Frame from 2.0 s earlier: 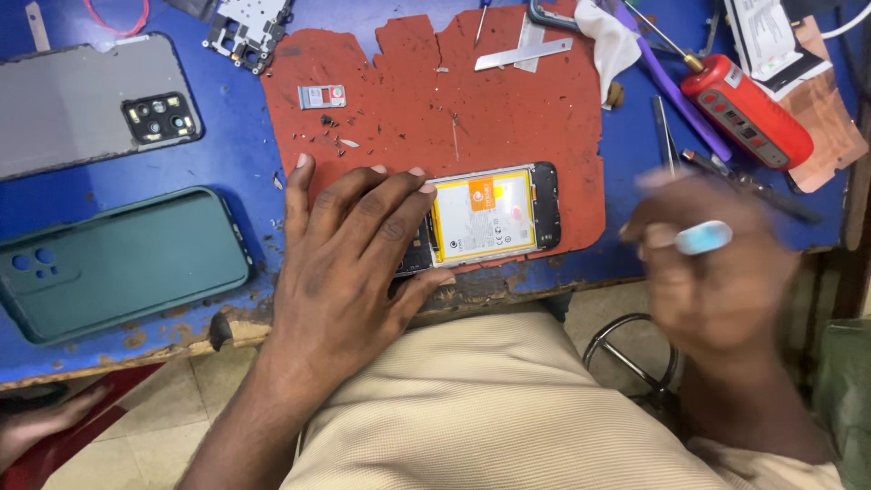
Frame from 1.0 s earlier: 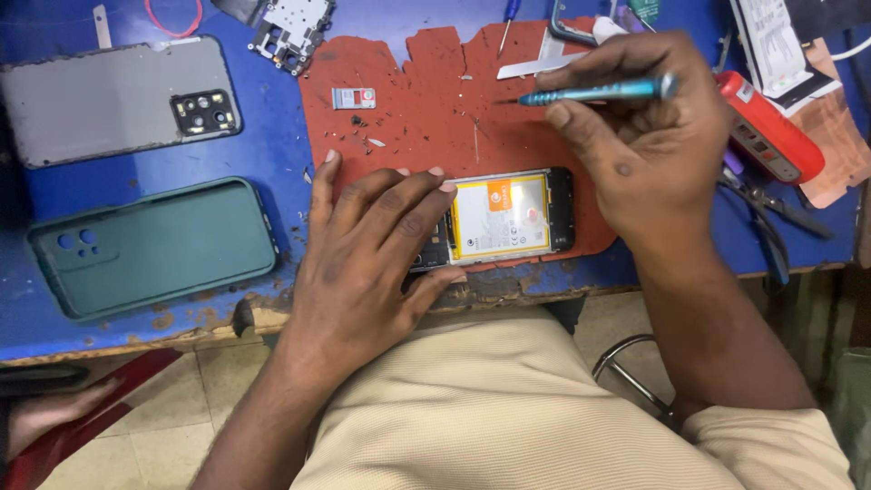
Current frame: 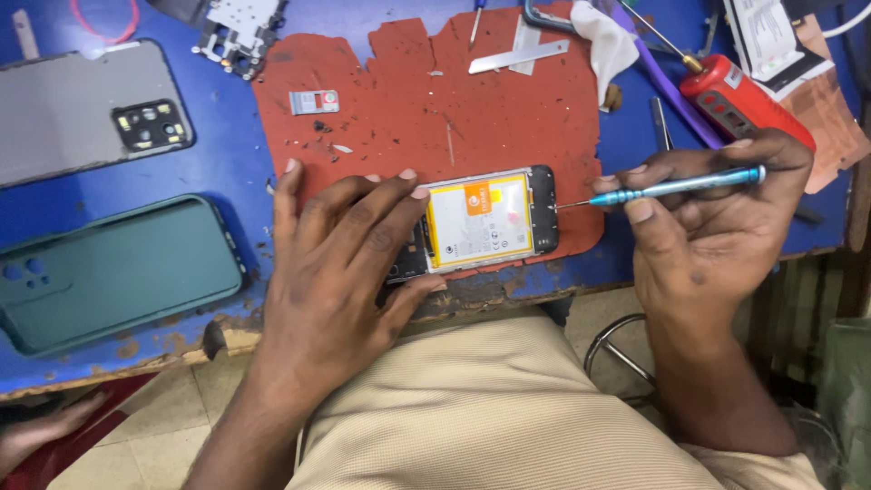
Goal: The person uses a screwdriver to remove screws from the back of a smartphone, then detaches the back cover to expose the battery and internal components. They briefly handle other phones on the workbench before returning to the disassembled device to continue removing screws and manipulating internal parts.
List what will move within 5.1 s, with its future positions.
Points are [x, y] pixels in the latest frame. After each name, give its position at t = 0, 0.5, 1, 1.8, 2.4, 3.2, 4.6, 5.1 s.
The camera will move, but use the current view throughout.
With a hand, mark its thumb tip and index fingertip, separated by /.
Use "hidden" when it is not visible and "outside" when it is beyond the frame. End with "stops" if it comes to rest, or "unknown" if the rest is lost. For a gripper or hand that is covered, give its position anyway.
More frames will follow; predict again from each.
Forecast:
teal precision screwdriver: [667, 188] [640, 234] [629, 240] [573, 275] [566, 271] hidden hidden hidden
left hand: [437, 289]/[417, 196] [447, 292]/[426, 204] [448, 294]/[423, 209] [436, 298]/[416, 208] [439, 295]/[417, 206] [440, 293]/[419, 203] [406, 269]/[381, 202] [404, 267]/[382, 197]
right hand: [636, 195]/[724, 164] [625, 238]/[695, 203] [610, 246]/[678, 213] [566, 291]/[582, 282] [560, 292]/[608, 269] [557, 299]/[584, 277] unknown

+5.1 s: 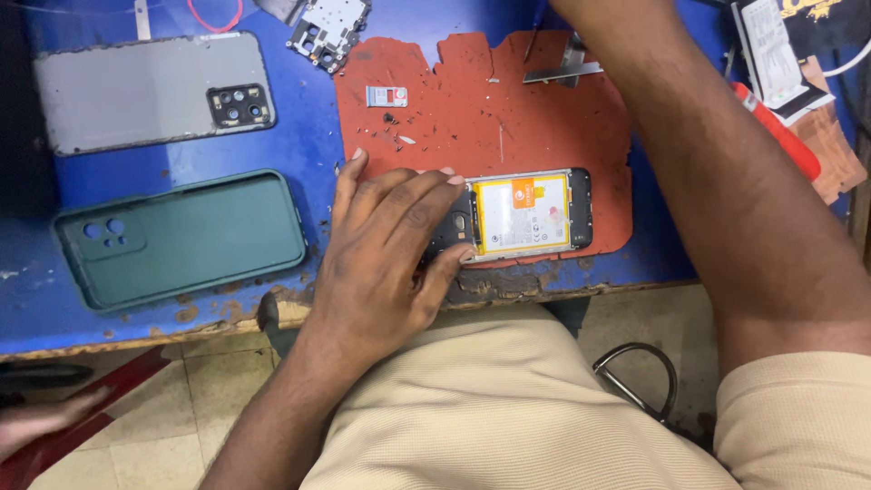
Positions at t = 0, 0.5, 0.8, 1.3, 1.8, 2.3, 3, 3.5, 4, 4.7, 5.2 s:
teal precision screwdriver: hidden hidden [698, 182] [680, 216] [678, 214] [676, 213] [681, 217] [658, 228] [657, 223] [702, 20] outside
left hand: [466, 249]/[457, 182] [470, 260]/[463, 188] [482, 275]/[475, 195] [485, 273]/[482, 194] [483, 271]/[482, 195] [483, 272]/[479, 196] [479, 273]/[478, 194] [482, 275]/[478, 191] [483, 275]/[479, 191] [490, 275]/[481, 186] [451, 236]/[436, 186]

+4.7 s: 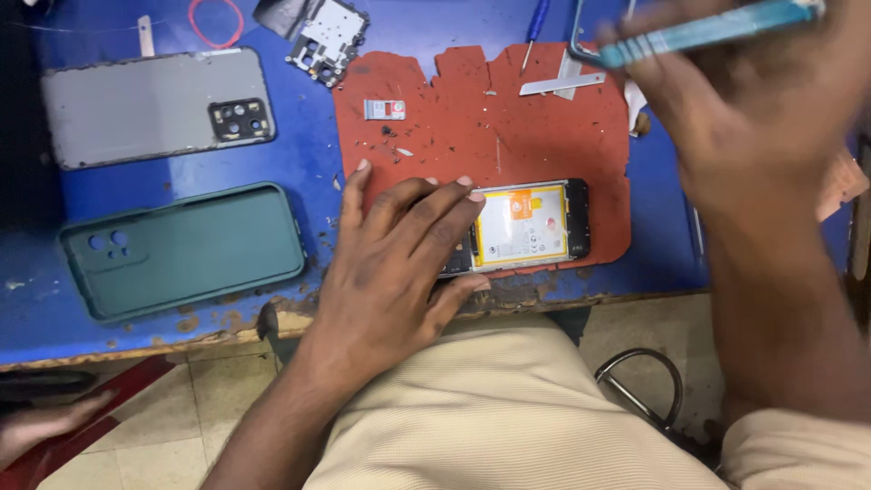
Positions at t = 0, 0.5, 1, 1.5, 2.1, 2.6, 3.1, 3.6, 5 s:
teal precision screwdriver: [687, 35] [582, 12] outside [546, 208] [545, 232] [530, 230] [541, 219] [483, 248] hidden
left hand: [482, 285]/[472, 196] [443, 247]/[427, 197] [437, 237]/[423, 195] [455, 247]/[443, 234] [450, 242]/[433, 235] [475, 285]/[445, 207] [451, 286]/[404, 185] [443, 281]/[404, 183] [436, 281]/[395, 178]

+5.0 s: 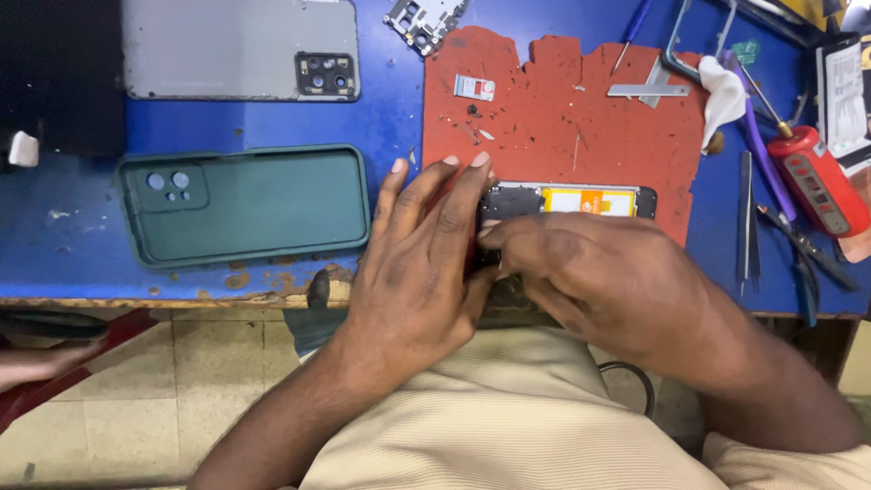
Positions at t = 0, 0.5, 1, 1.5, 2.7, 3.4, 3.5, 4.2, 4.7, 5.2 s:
teal precision screwdriver: hidden hidden hidden hidden [627, 244] [626, 243] [626, 244] [561, 221] [552, 222] hidden
left hand: [487, 274]/[478, 164] [501, 278]/[481, 166] [487, 258]/[480, 184] [485, 253]/[476, 187] [506, 273]/[501, 179] unknown
right hand: [507, 271]/[519, 235] [644, 25]/[665, 35] unknown

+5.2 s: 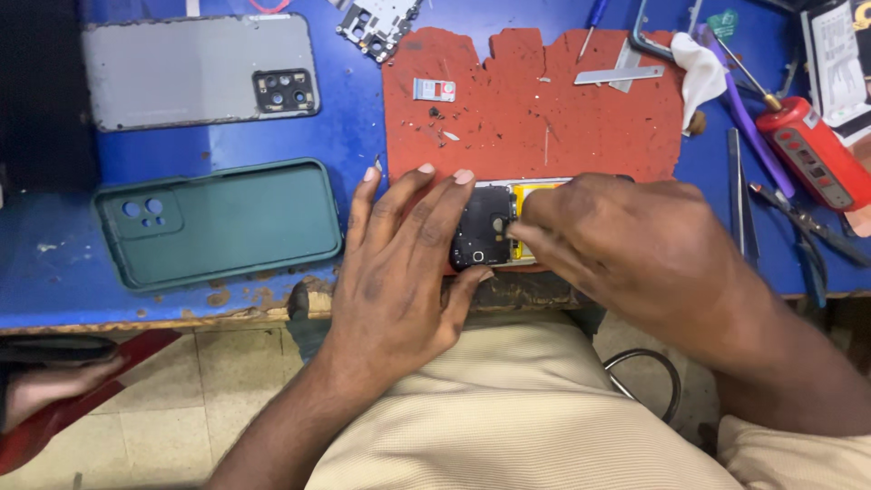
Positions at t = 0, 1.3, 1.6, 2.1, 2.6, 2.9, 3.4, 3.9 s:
teal precision screwdriver: hidden [712, 273] [704, 270] [708, 275] [727, 255] [717, 254] [714, 252] [724, 252]
left hand: [481, 274]/[461, 180] [475, 274]/[460, 182] [474, 277]/[459, 184] [474, 276]/[460, 183] [475, 274]/[460, 181] [472, 273]/[461, 185] [553, 310]/[590, 273] [589, 300]/[616, 257]
right hand: [531, 248]/[536, 223] [675, 270]/[743, 254] [669, 270]/[736, 257] [672, 274]/[736, 264] [696, 256]/[786, 243] [689, 257]/[774, 241] [685, 254]/[771, 241] [688, 254]/[779, 239]

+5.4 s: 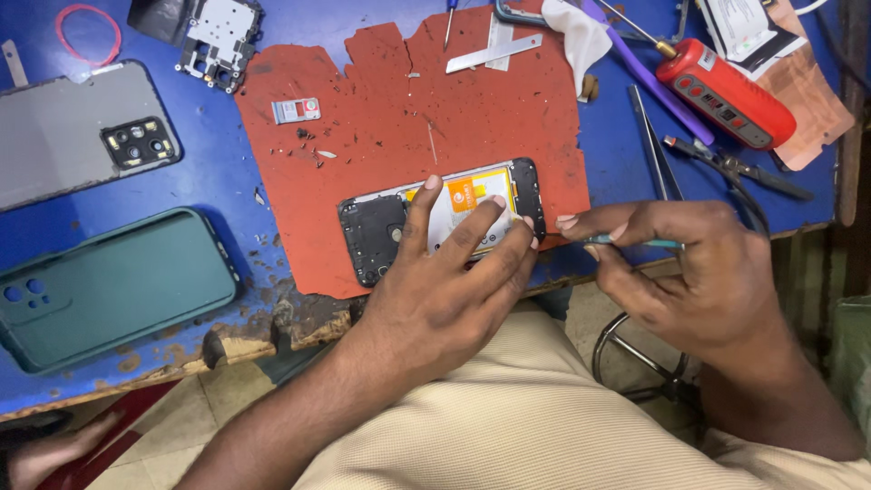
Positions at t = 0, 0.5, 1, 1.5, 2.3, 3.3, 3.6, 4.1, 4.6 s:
teal precision screwdriver: [615, 240] [614, 241] [567, 248] [580, 241] [594, 240] [589, 186] [589, 192] [602, 168] hidden
left hand: [508, 287]/[522, 254] [507, 287]/[520, 253] [506, 286]/[523, 251] [505, 288]/[523, 249] [506, 285]/[523, 250] [304, 286]/[314, 270] [229, 212]/[219, 187] outside outside
right hand: [593, 242]/[641, 217] [594, 245]/[646, 221] [564, 265]/[601, 239] [574, 263]/[601, 240] [574, 262]/[596, 236] [598, 195]/[606, 184] [594, 195]/[606, 188] [605, 199]/[618, 187] [558, 81]/[567, 27]

